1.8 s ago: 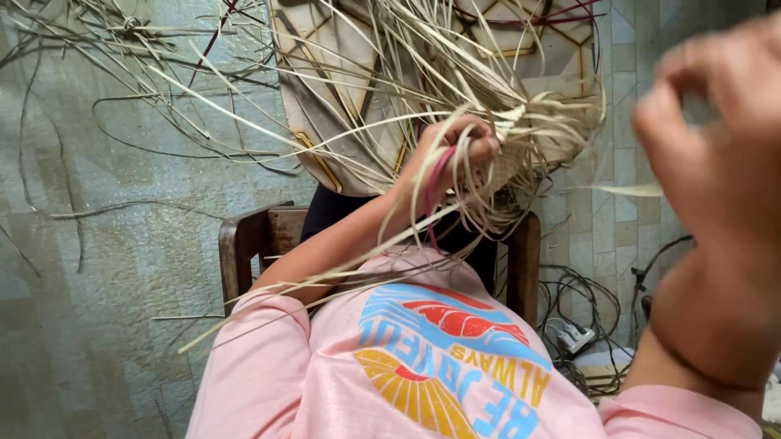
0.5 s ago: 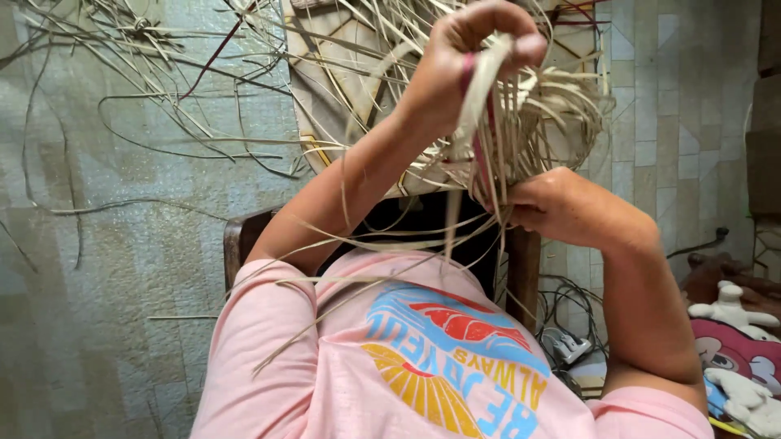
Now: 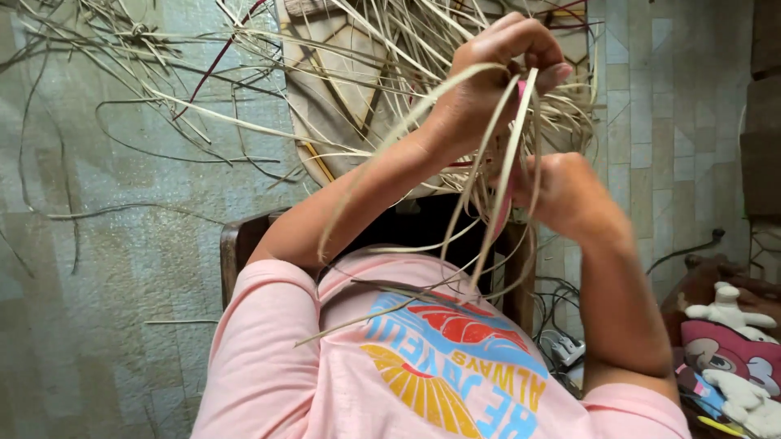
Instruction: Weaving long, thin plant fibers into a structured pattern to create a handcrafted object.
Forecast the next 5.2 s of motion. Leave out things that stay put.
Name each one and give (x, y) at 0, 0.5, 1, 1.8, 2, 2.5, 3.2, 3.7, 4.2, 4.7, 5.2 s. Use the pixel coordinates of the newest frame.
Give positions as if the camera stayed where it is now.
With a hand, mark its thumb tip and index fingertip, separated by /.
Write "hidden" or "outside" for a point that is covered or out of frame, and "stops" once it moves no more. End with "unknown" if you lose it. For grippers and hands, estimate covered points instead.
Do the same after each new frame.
partly woven straw basket with long loose fibers: (512, 134) (513, 144) (513, 145) (515, 137) (509, 146) (513, 150) (517, 159) (524, 162) (520, 155) (529, 133) (522, 143)
left hand: (568, 74)/(555, 69) (481, 4)/outside (512, 148)/(501, 152) (477, 154)/(476, 153) (471, 167)/(478, 162) (490, 168)/(493, 166) (496, 183)/(495, 181) (517, 180)/(518, 176) (507, 164)/(508, 163) (529, 157)/(528, 153) (523, 153)/(514, 151)
right hand: (507, 184)/(524, 202) (484, 207)/(524, 223) (491, 220)/(521, 221) (569, 114)/(568, 96) (507, 122)/(485, 86) (509, 160)/(517, 158) (522, 172)/(526, 174) (533, 168)/(542, 169) (546, 141)/(552, 127) (498, 178)/(500, 176) (530, 165)/(531, 153)

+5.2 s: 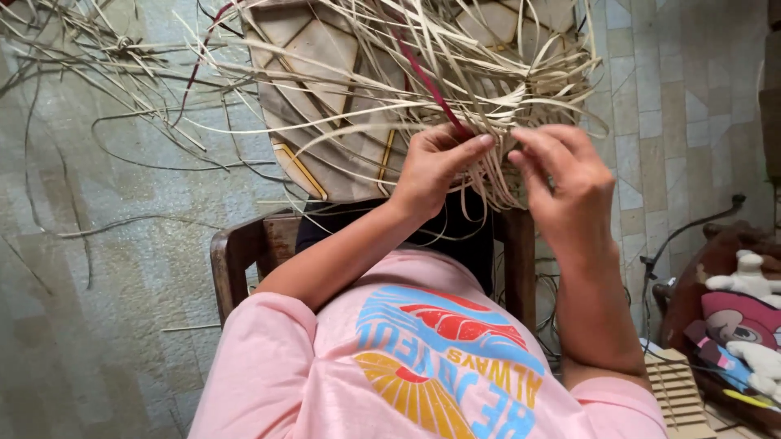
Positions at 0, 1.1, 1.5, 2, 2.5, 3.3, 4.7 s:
partly woven straw basket with long loose fibers: (500, 128) (479, 126) (478, 123) (480, 108) (492, 131) (490, 140) (485, 138)
left hand: (501, 138)/(493, 137) (422, 110)/(415, 118) (480, 194)/(493, 187) (474, 128)/(469, 126) (263, 81)/(277, 72) (469, 144)/(471, 141) (475, 146)/(477, 145)
right hand: (509, 150)/(509, 138) (510, 109)/(495, 95) (499, 124)/(497, 118) (486, 121)/(496, 118) (533, 116)/(527, 117) (510, 129)/(510, 127) (502, 145)/(499, 114)

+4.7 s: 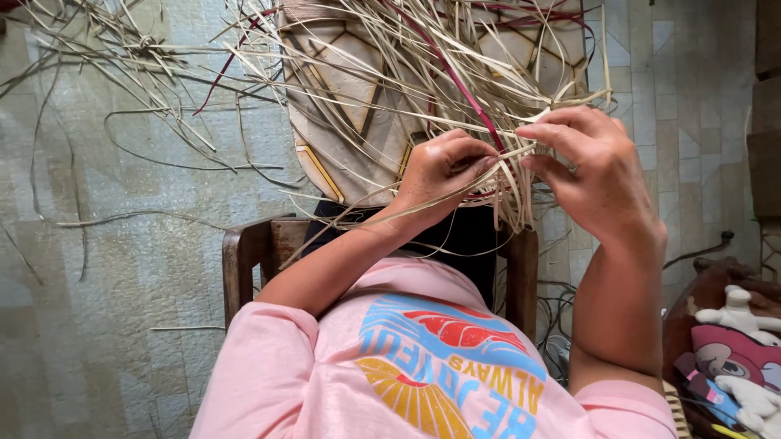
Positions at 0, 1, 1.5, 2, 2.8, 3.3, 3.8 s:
left hand: (497, 160)/(498, 159) (521, 149)/(522, 133) (513, 161)/(532, 150) (488, 137)/(496, 133) (473, 158)/(480, 146) (484, 176)/(500, 166) (272, 73)/(282, 82)
right hand: (522, 160)/(522, 131) (515, 136)/(521, 136) (530, 116)/(537, 121) (523, 144)/(519, 127) (518, 152)/(513, 147) (525, 142)/(529, 141) (516, 151)/(512, 143)

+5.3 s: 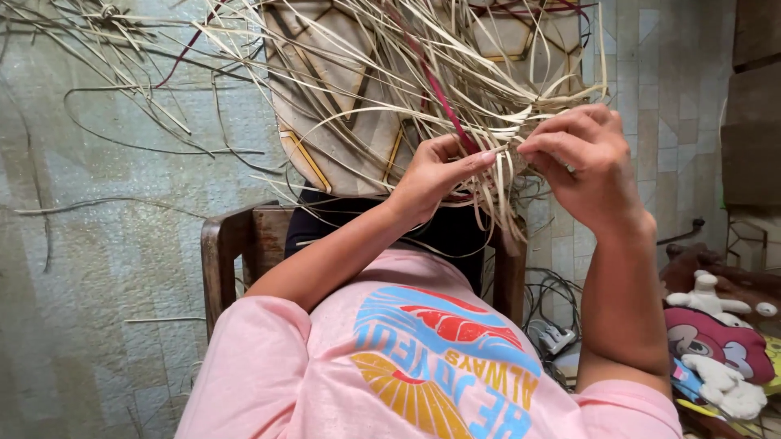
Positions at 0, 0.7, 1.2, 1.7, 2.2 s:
partly woven straw basket with long loose fibers: (500, 144) (504, 157) (503, 155) (494, 129) (510, 144)
left hand: (490, 158)/(489, 159) (498, 179)/(492, 185) (491, 163)/(488, 179) (504, 146)/(503, 151) (539, 182)/(531, 189)
right hand: (523, 146)/(524, 149) (501, 164)/(505, 162) (515, 189)/(531, 183) (506, 176)/(512, 152) (536, 173)/(543, 162)

